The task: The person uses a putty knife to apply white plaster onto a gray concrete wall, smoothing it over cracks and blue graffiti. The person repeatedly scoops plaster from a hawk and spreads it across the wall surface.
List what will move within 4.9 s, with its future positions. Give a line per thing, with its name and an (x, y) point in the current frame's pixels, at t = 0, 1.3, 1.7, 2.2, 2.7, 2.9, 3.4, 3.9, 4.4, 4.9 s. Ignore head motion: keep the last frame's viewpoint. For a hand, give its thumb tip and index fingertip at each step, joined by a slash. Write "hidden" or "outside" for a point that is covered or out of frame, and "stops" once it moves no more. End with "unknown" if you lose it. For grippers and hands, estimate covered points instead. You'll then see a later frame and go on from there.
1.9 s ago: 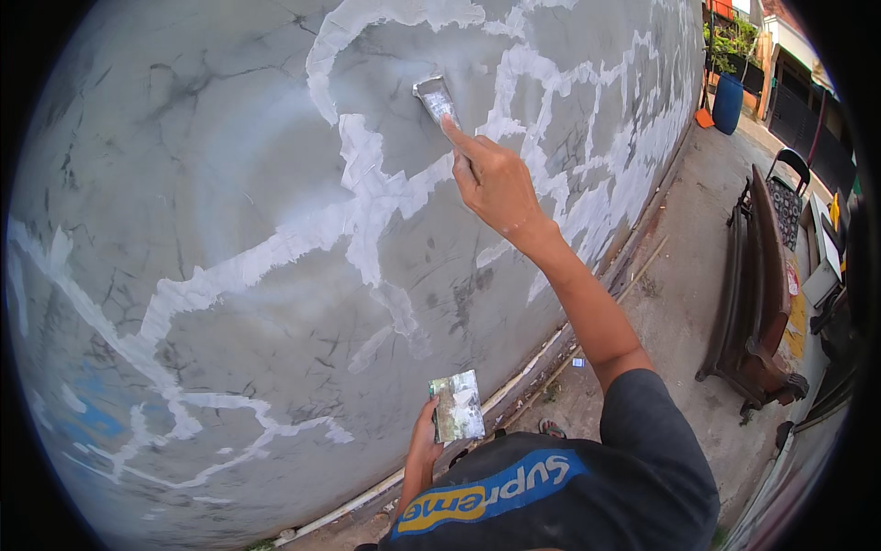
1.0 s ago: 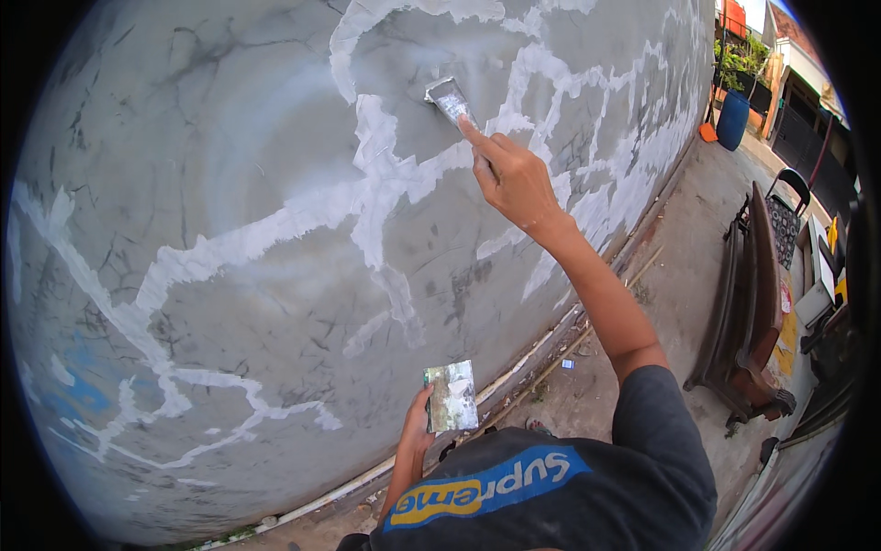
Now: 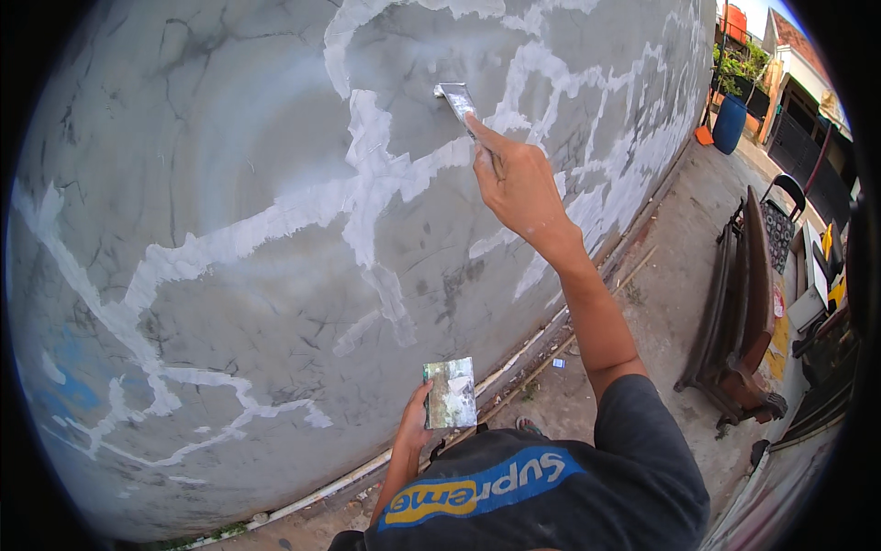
metal putty knife with yellow handle: (469, 124) (466, 153) (474, 151) (475, 143) (526, 252) (544, 283) (499, 291) (465, 216) (417, 82) (430, 67)
flat plaster-smeared hawk plate: (450, 394) (440, 393) (452, 387) (451, 387) (444, 391) (443, 390) (418, 417) (394, 447) (458, 423) (438, 434)
left hand: (428, 381)/(444, 377) (419, 381)/(433, 377) (434, 374)/(451, 372) (432, 374)/(448, 373) (423, 381)/(439, 376) (423, 382)/(438, 375) (396, 415)/(409, 405) (370, 447)/(384, 437) (434, 425)/(445, 412) (414, 441)/(423, 427)
right hand: (484, 152)/(471, 115) (472, 184)/(464, 145) (496, 187)/(479, 148) (494, 176)/(480, 141) (534, 266)/(520, 238) (558, 290)/(538, 268) (514, 286)/(494, 290) (488, 238)/(459, 208) (465, 89)/(402, 92) (474, 75)/(415, 73)

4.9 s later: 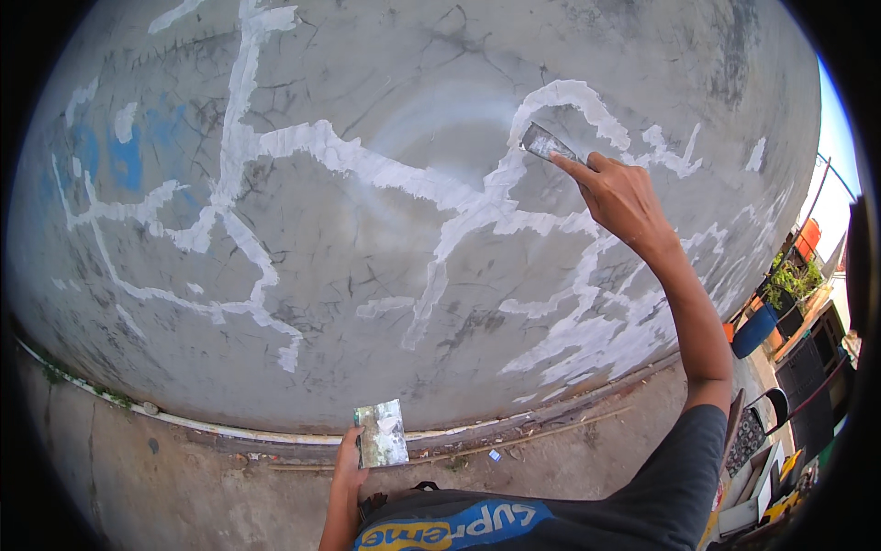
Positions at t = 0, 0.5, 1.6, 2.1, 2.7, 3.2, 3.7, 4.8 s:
metal putty knife with yellow handle: (567, 157) (553, 155) (509, 258) (461, 341) (616, 356) (542, 385) (502, 481) (393, 420)
flat plaster-smeared hawk plate: (381, 434) (383, 429) (385, 424) (353, 431) (337, 416) (355, 423) (403, 487) (351, 402)
left hand: (359, 427)/(372, 421) (363, 419)/(375, 414) (364, 417)/(376, 410) (334, 422)/(347, 419) (321, 402)/(335, 403) (336, 410)/(351, 410) (390, 480)/(403, 472) (339, 391)/(351, 386)
right hand: (588, 179)/(557, 155) (575, 181)/(547, 153) (522, 285)/(508, 254) (469, 348)/(458, 327) (627, 363)/(620, 333) (554, 395)/(544, 367) (517, 485)/(499, 461) (404, 446)/(393, 416)

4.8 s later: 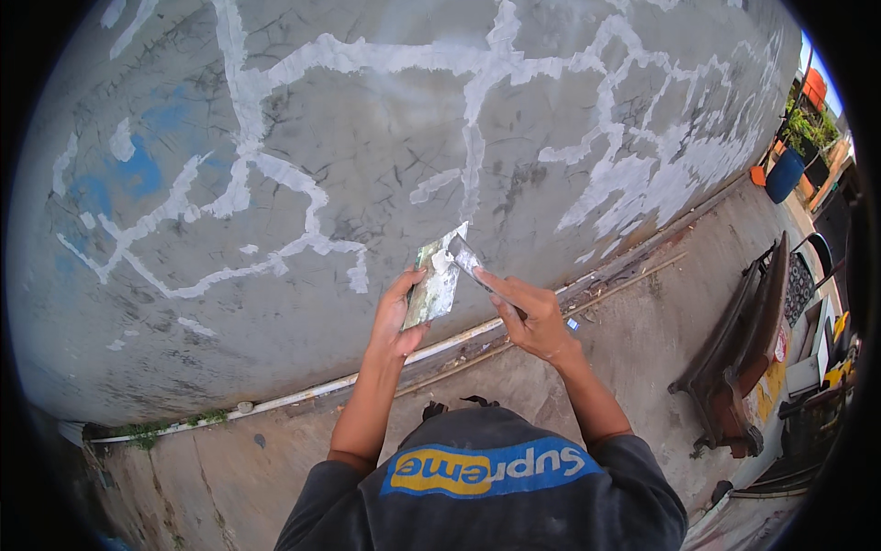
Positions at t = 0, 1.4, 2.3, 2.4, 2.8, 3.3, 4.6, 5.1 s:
metal putty knife with yellow handle: (482, 275) (624, 298) (599, 271) (596, 272) (583, 284) (566, 306) (581, 304) (591, 323)
flat plaster-smeared hawk plate: (435, 278) (514, 286) (522, 274) (522, 276) (513, 277) (497, 271) (494, 277) (509, 295)
left hand: (421, 270)/(430, 263) (505, 267)/(513, 264) (515, 262)/(523, 265) (514, 264)/(522, 265) (506, 266)/(512, 271) (487, 259)/(493, 259) (485, 272)/(492, 280) (496, 287)/(493, 272)
right hand: (498, 300)/(481, 269) (627, 303)/(620, 305) (609, 283)/(607, 271) (607, 282)/(604, 272) (594, 297)/(593, 284) (576, 315)/(572, 306) (587, 312)/(577, 307) (595, 329)/(590, 313)

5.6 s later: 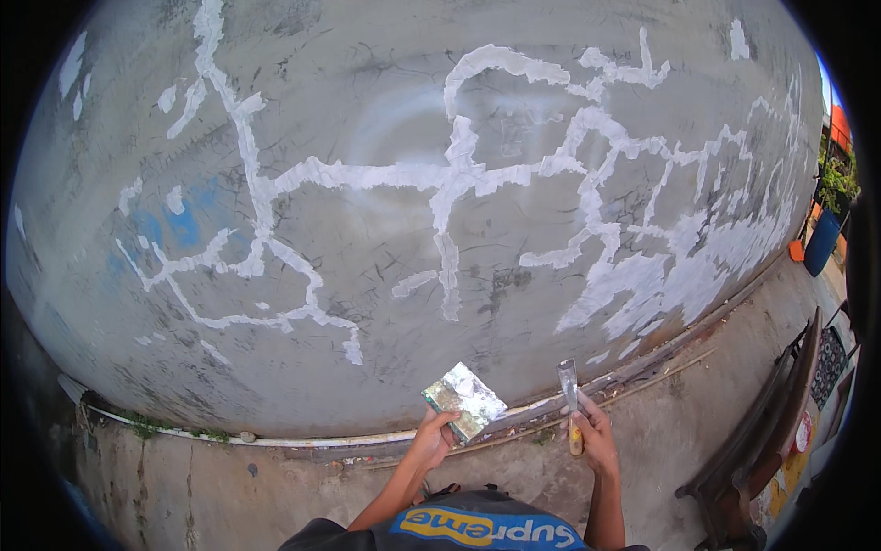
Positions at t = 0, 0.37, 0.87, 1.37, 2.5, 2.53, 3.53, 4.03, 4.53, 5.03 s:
metal putty knife with yellow handle: (573, 404) (524, 327) (364, 135) (350, 113) (357, 112) (357, 107) (357, 123) (367, 121) (354, 107) (361, 108)
flat plaster-smeared hawk plate: (464, 402) (389, 400) (348, 390) (336, 376) (359, 386) (360, 387) (363, 388) (364, 390) stops
left hand: (457, 414)/(452, 391) (387, 416)/(384, 393) (341, 402)/(345, 384) (327, 388)/(332, 372) (347, 397)/(357, 381) (348, 397)/(357, 382) (352, 397)/(361, 383) (351, 399)/(360, 384) stops
right hand: (574, 414)/(573, 393) (530, 335)/(527, 309) (371, 160)/(367, 127) (360, 144)/(343, 109) (370, 144)/(360, 112) (369, 141)/(360, 108) (363, 152)/(361, 123) (374, 129)/(373, 112) (363, 128)/(358, 108) (368, 129)/(365, 109)

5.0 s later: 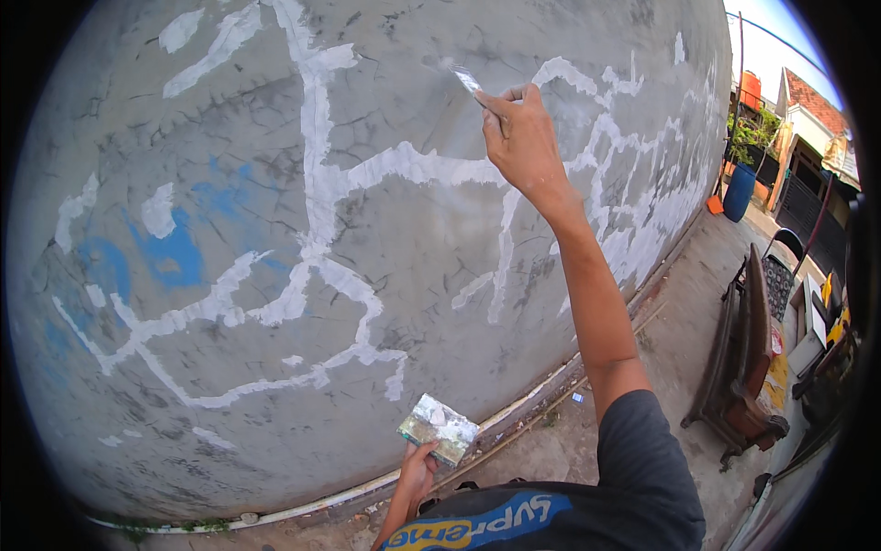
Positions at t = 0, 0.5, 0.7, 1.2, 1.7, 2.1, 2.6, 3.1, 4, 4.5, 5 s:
metal putty knife with yellow handle: (478, 94) (485, 77) (466, 118) (507, 109) (526, 153) (537, 316) (571, 327) (567, 332) (582, 235) (672, 304) (769, 316)
flat plaster-smeared hawk plate: (439, 430) (443, 429) (442, 427) (434, 427) (437, 420) (441, 383) (504, 362) (515, 361) (388, 433) (383, 428) (410, 452)
left hand: (435, 443)/(429, 426) (436, 440)/(430, 422) (437, 439)/(432, 421) (432, 440)/(426, 422) (431, 431)/(423, 411) (449, 397)/(431, 375) (517, 374)/(506, 358) (527, 374)/(514, 358) (387, 445)/(383, 428) (381, 441)/(380, 428) (410, 467)/(409, 450)
right hand: (489, 117)/(478, 96) (490, 104)/(481, 85) (473, 140)/(463, 122) (520, 127)/(502, 104) (548, 173)/(531, 154) (569, 323)/(544, 314) (601, 327)/(572, 323) (595, 333)/(566, 331) (618, 244)/(549, 230) (698, 333)/(649, 461) (779, 368)/(734, 501)

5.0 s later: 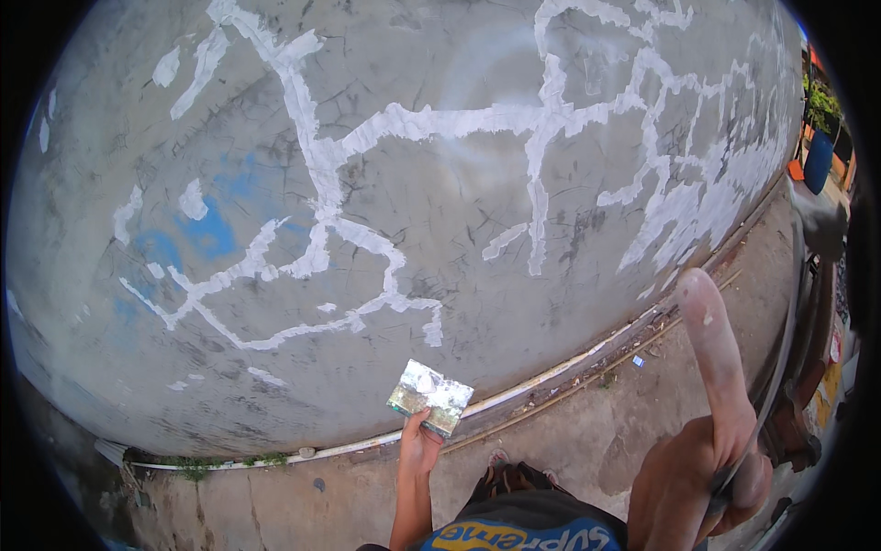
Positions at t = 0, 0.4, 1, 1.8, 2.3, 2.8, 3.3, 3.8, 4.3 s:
metal putty knife with yellow handle: (782, 372) (684, 329) (392, 71) (383, 36) (355, 49) (345, 31) (361, 54) (362, 35) (370, 56)
flat plaster-smeared hawk plate: (429, 398) (426, 423) (376, 394) (388, 382) stops
left hand: (426, 413)/(431, 396) (420, 435)/(423, 414) (364, 406)/(374, 388) (374, 393)/(386, 378) stops
right hand: (747, 476)/outside (722, 333)/(649, 289) (392, 93)/(393, 59) (388, 52)/(389, 31) (361, 76)/(358, 46) (355, 49)/(357, 29) (368, 76)/(365, 48) (374, 55)/(372, 30) (377, 79)/(375, 50)

